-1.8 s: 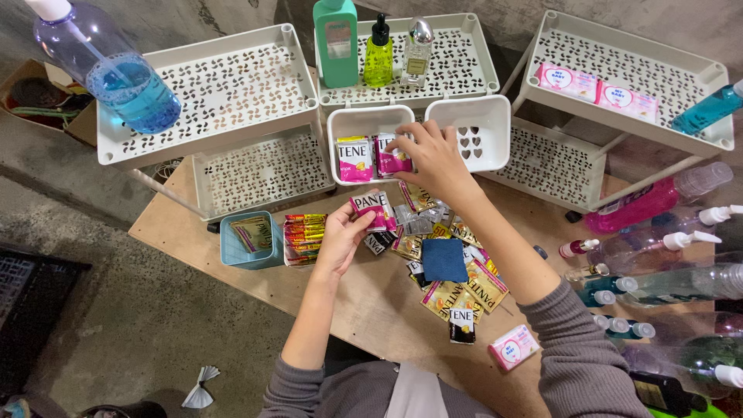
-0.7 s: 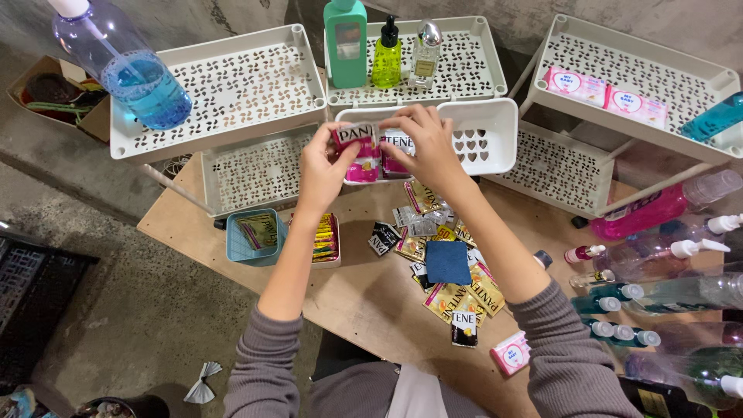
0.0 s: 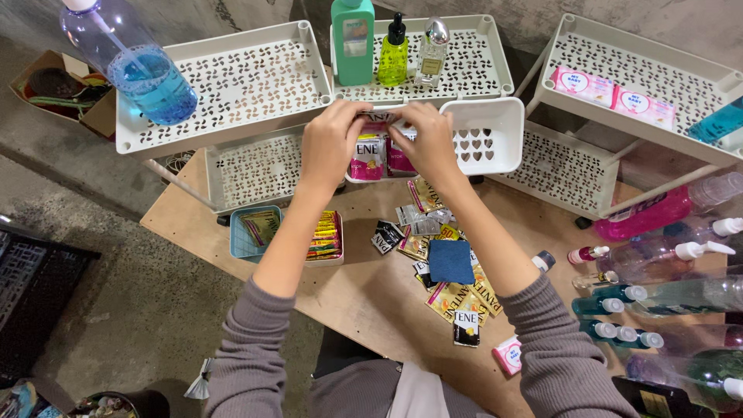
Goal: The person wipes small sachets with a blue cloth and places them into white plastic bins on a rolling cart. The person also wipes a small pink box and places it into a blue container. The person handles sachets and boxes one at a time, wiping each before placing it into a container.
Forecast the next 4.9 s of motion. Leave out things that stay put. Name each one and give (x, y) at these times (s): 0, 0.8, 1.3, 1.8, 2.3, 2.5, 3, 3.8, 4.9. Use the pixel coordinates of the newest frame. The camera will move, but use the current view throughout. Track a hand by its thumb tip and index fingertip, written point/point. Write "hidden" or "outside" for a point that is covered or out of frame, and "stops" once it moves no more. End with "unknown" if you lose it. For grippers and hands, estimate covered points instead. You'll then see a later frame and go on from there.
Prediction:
blue cloth: (450, 261) (450, 261) (450, 261) (450, 261) (450, 261) (450, 261) (450, 261) (468, 247) (449, 236)
pink Pantene sachet: (374, 121) (369, 127) (370, 123) (364, 125) (358, 128) stops
pink Pantene sachet: hidden hidden hidden hidden hidden (503, 270) (503, 270) (500, 271) (534, 274)
left hand: (364, 118)/(367, 109) (352, 113)/(352, 118) (355, 105)/(354, 107) (387, 146)/(388, 139) (444, 227)/(484, 235) (467, 216)/(467, 191) (473, 230)/(470, 227) (461, 266)/(475, 246) (436, 247)/(453, 225)
right hand: (392, 129)/(394, 117) (383, 124)/(386, 112) (386, 126)/(388, 116) (463, 158)/(468, 145) (451, 281)/(467, 253) (481, 284)/(496, 263) (503, 289)/(513, 272) (519, 281)/(505, 270) (535, 276)/(538, 261)

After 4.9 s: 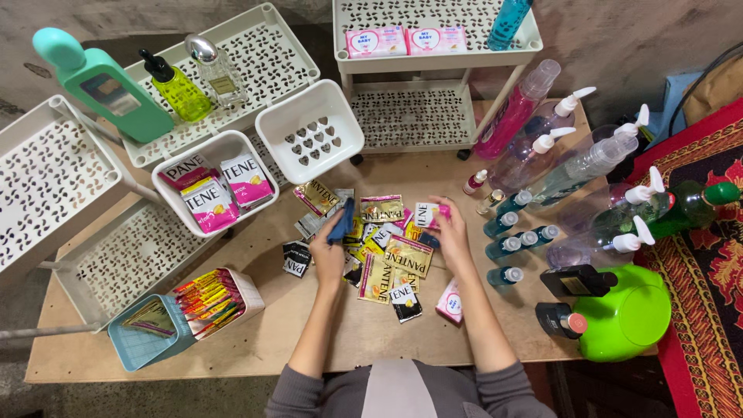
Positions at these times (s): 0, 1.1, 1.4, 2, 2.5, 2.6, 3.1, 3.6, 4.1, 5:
blue cloth: (341, 222) (370, 238) (377, 239) (376, 234) (393, 244) (369, 222) (405, 233) (395, 228) (323, 227) (391, 249)
pink Pantene sachet: (431, 215) (398, 220) (400, 213) (402, 210) (415, 217) (417, 217) (424, 227) (420, 229) (441, 215) (463, 216)
left hand: (336, 237)/(339, 210) (364, 242)/(378, 223) (371, 243)/(387, 222) (372, 237)/(386, 209) (383, 245)/(391, 233) (371, 234)/(375, 218) (394, 245)/(410, 221) (400, 245)/(406, 226) (316, 224)/(325, 215) (399, 254)/(392, 225)
right hand: (434, 215)/(431, 200) (405, 225)/(405, 215) (404, 224)/(405, 218) (429, 225)/(443, 206) (424, 221)/(419, 207) (427, 223)/(422, 208) (422, 229)/(412, 223) (421, 232)/(412, 226) (451, 219)/(442, 212) (475, 221)/(465, 212)

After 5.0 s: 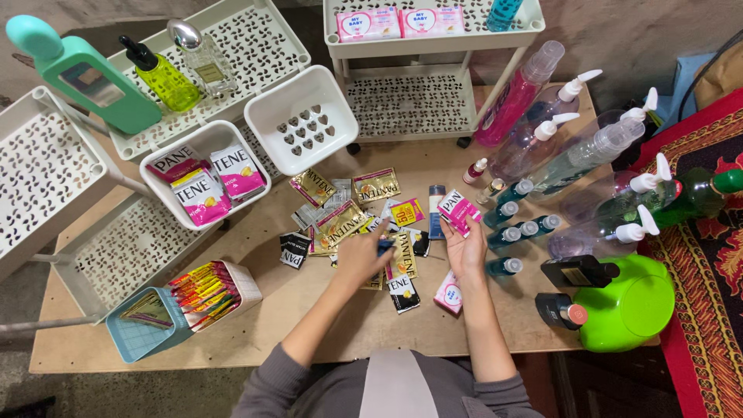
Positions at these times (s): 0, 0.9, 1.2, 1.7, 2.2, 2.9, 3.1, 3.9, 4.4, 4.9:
blue cloth: (384, 245) (405, 221) (399, 213) (414, 214) (410, 232) (396, 218) (406, 234) (380, 236) (348, 277) (349, 292)
pink Pantene sachet: (457, 211) (437, 229) (440, 224) hidden hidden hidden hidden (468, 223) stops
pink sachet with yellow 50% label: (406, 212) (430, 223) (427, 219) (433, 221) (427, 218) (424, 225) (427, 222) (456, 215) stops
left hand: (392, 250)/(386, 221) (414, 225)/(409, 212) (410, 204)/(401, 196) (405, 232)/(424, 207) (399, 250)/(422, 226) (396, 246)/(411, 215) (400, 253)/(419, 230) (374, 229)/(378, 197) (382, 269)/(363, 252) (434, 270)/(420, 232)
right hand: (470, 216)/(460, 207) (446, 220)/(430, 213) (440, 219)/(427, 212) (431, 221)/(422, 211) (428, 225)/(419, 215) (428, 227)/(419, 219) (432, 225)/(422, 215) (467, 219)/(460, 210) stops

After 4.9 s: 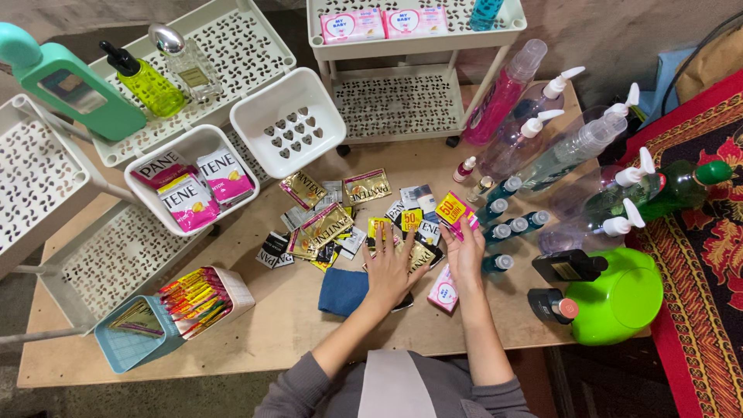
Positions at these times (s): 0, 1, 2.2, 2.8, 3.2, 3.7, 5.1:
blue cloth: (344, 291) (344, 291) (344, 291) (344, 291) (344, 291) (338, 293) (265, 259)
pink Pantene sachet: (464, 222) (453, 219) (455, 220) (449, 221) (435, 222) hidden hidden
pink sachet with yellow 50% label: (455, 212) (445, 211) (448, 211) (440, 213) (426, 214) (405, 219) (355, 228)
gold Pantene sachet: (302, 189) (302, 189) (302, 189) (300, 191) (346, 205) (349, 216) (349, 216)
gold Pantene sachet: (323, 228) (348, 224) (354, 218) hidden hidden hidden hidden
left hand: (429, 269)/(414, 231) (403, 262)/(386, 232) (372, 233)/(350, 208) (324, 208)/(308, 178) (362, 227)/(356, 205) (348, 304)/(349, 278) (347, 238)/(330, 214)
right hand: (465, 218)/(458, 212) (456, 216)/(449, 210) (458, 217)/(450, 209) (451, 217)/(444, 211) (438, 218)/(430, 211) (417, 223)/(409, 216) (374, 226)/(360, 220)

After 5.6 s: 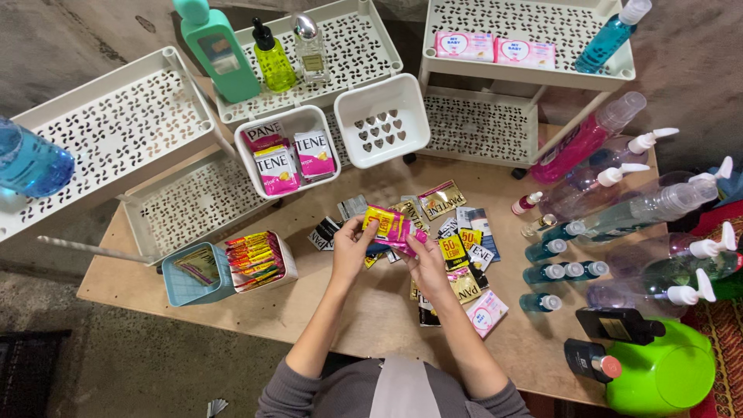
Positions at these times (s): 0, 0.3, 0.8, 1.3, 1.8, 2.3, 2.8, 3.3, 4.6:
pink Pantene sachet: (406, 237) (403, 229) (386, 230) (380, 231) (361, 227) (367, 227) (367, 227) (371, 231) (281, 110)
pink sachet with yellow 50% label: (383, 224) (360, 215) (376, 217) (361, 216) (363, 221) (367, 227) (367, 227) (371, 231) (281, 110)
left hand: (375, 223)/(378, 218) (350, 217)/(357, 216) (383, 234)/(375, 221) (352, 225)/(352, 210) (359, 234)/(354, 208) (364, 236)/(357, 212) (362, 236)/(355, 210) (371, 258)/(363, 207) (263, 114)/(261, 103)
right hand: (411, 237)/(402, 230) (417, 234)/(410, 227) (403, 235)/(400, 222) (390, 231)/(391, 226) (367, 233)/(378, 213) (372, 236)/(375, 219) (373, 240)/(373, 218) (374, 234)/(371, 215) (297, 118)/(288, 100)

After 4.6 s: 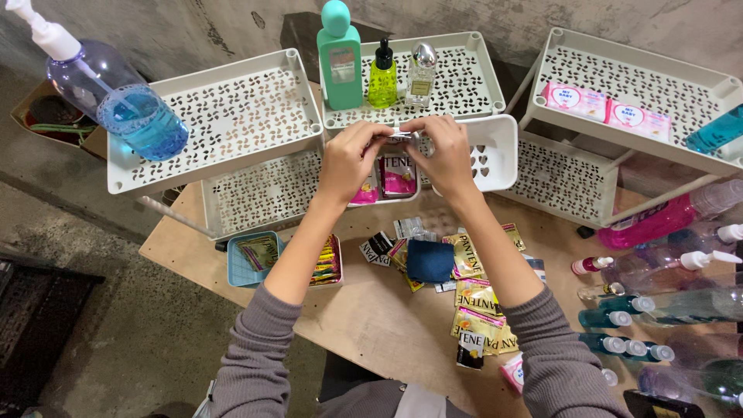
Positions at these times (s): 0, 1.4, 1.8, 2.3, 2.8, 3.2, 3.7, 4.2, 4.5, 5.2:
pink Pantene sachet: (398, 138) (394, 138) (390, 140) (387, 142) (383, 144) (380, 143) (387, 142) stops
left hand: (383, 139)/(386, 129) (377, 144)/(380, 130) (347, 164)/(357, 130) (350, 153)/(360, 131) (343, 146)/(345, 142) (342, 146)/(344, 140) (347, 139)/(349, 135) (354, 139)/(356, 136) (372, 180)/(369, 175) (405, 256)/(445, 250)
right hand: (406, 147)/(406, 130) (406, 135)/(408, 127) (406, 139)/(407, 130) (392, 144)/(389, 129) (384, 146)/(376, 132) (374, 151)/(370, 133) (394, 144)/(394, 132) (401, 141)/(401, 130) (410, 165)/(413, 154) (413, 299)/(412, 262)

